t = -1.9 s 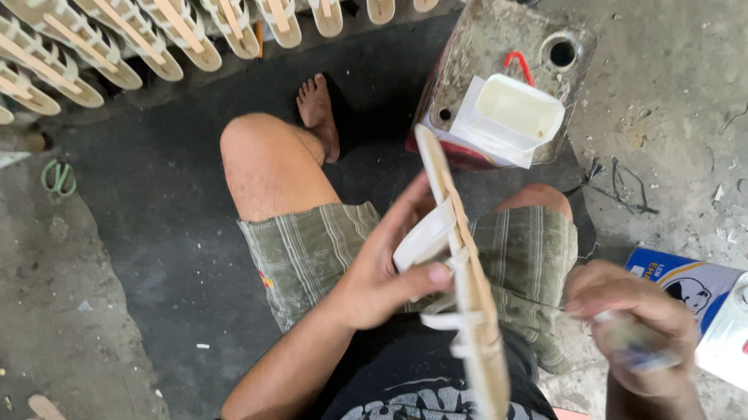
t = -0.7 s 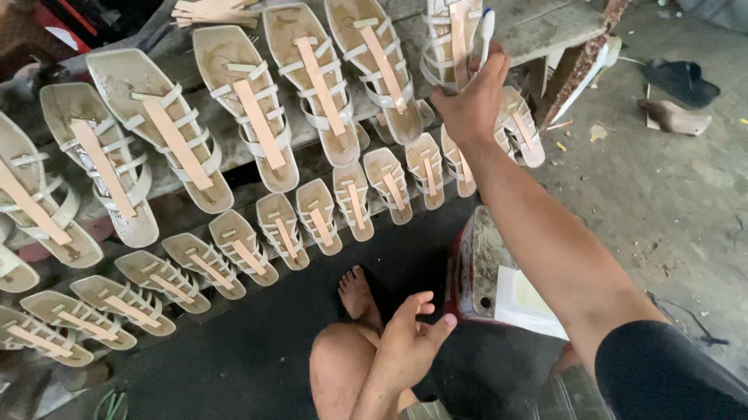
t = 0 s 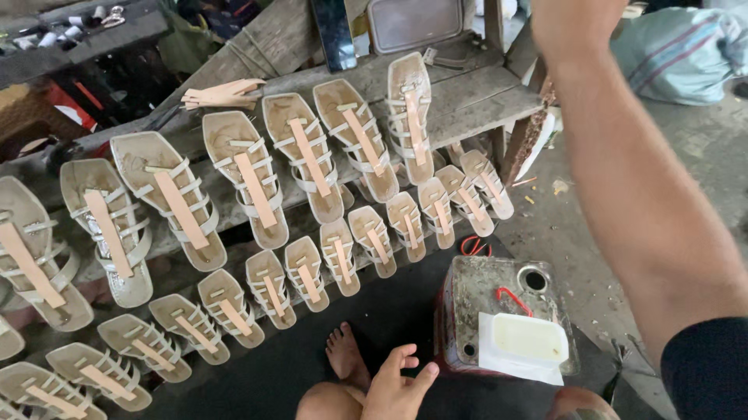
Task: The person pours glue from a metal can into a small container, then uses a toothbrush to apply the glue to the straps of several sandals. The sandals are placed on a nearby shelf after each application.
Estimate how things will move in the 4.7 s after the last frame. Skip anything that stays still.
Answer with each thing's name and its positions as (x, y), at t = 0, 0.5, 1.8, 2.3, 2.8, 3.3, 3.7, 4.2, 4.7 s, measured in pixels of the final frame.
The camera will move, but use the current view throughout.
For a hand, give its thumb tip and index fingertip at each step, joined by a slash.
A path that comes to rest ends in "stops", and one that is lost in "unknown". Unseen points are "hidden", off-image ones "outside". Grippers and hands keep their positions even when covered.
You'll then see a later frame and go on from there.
white and blue toothbrush: hidden hidden (593, 414) (548, 339) (583, 415) outside outside outside outside
left hand: (434, 368)/(411, 349) (426, 355)/(408, 333) unknown

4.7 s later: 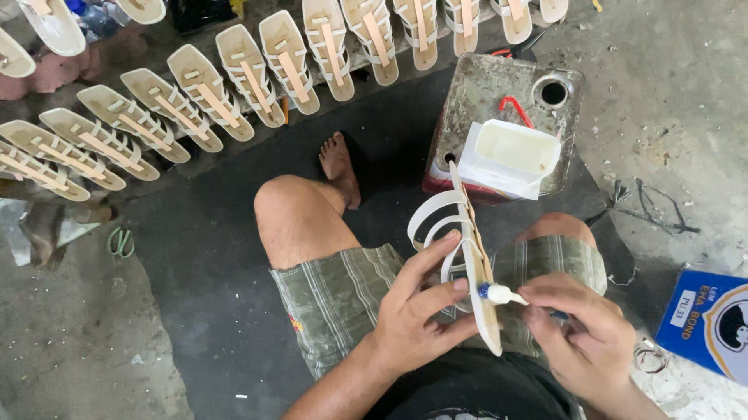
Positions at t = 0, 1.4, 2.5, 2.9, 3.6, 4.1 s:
white and blue toothbrush: (526, 302) (548, 297) (532, 279) (537, 274) (548, 303) (542, 303)
white strappy sandal with tan sole: (470, 259) (470, 274) (487, 313) (490, 318) (481, 327) (473, 323)
left hand: (490, 319)/(464, 278) (456, 298)/(453, 231) (478, 337)/(476, 243) (480, 336)/(482, 242) (465, 322)/(476, 234) (454, 304)/(459, 225)
right hand: (532, 313)/(533, 299) (547, 302)/(546, 285) (532, 286)/(535, 275) (540, 280)/(543, 270) (557, 302)/(558, 288) (547, 303)/(550, 291)

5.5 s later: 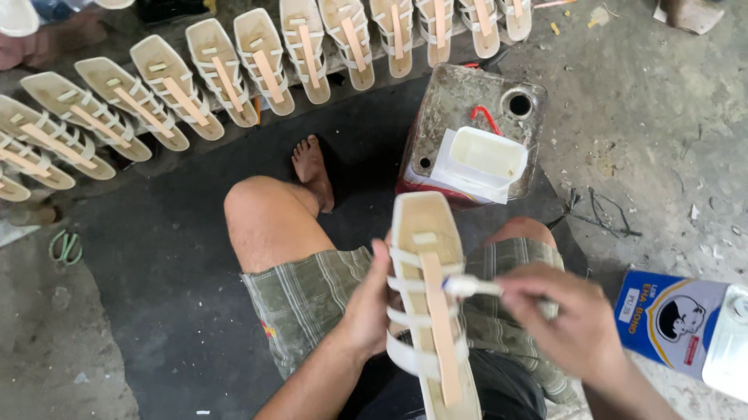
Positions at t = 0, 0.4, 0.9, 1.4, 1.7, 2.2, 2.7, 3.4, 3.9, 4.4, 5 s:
white and blue toothbrush: (500, 289) (518, 164) (520, 262) (503, 293) (511, 310) (515, 299) (513, 337) (534, 230) (541, 188) (496, 288) (506, 297)
white strappy sandal with tan sole: (434, 306) (434, 311) (456, 312) (464, 315) (457, 312) (464, 317) (456, 313) (426, 288) (427, 283) (454, 304) (454, 304)
left hand: (375, 244)/(432, 230) (392, 256)/(432, 249) (428, 285)/(426, 230) (441, 296)/(437, 235) (434, 294)/(431, 233) (438, 301)/(436, 237) (428, 303)/(424, 234) (385, 258)/(404, 225) (403, 275)/(381, 217) (434, 295)/(406, 225) (435, 298)/(407, 226)
right hand: (509, 288)/(507, 273) (521, 172)/(519, 166) (520, 269)/(515, 251) (504, 299)/(507, 285) (518, 309)/(517, 295) (521, 304)/(524, 291) (522, 336)/(519, 319) (537, 243)/(533, 230) (537, 189)/(535, 183) (495, 296)/(489, 282) (509, 301)/(504, 283)

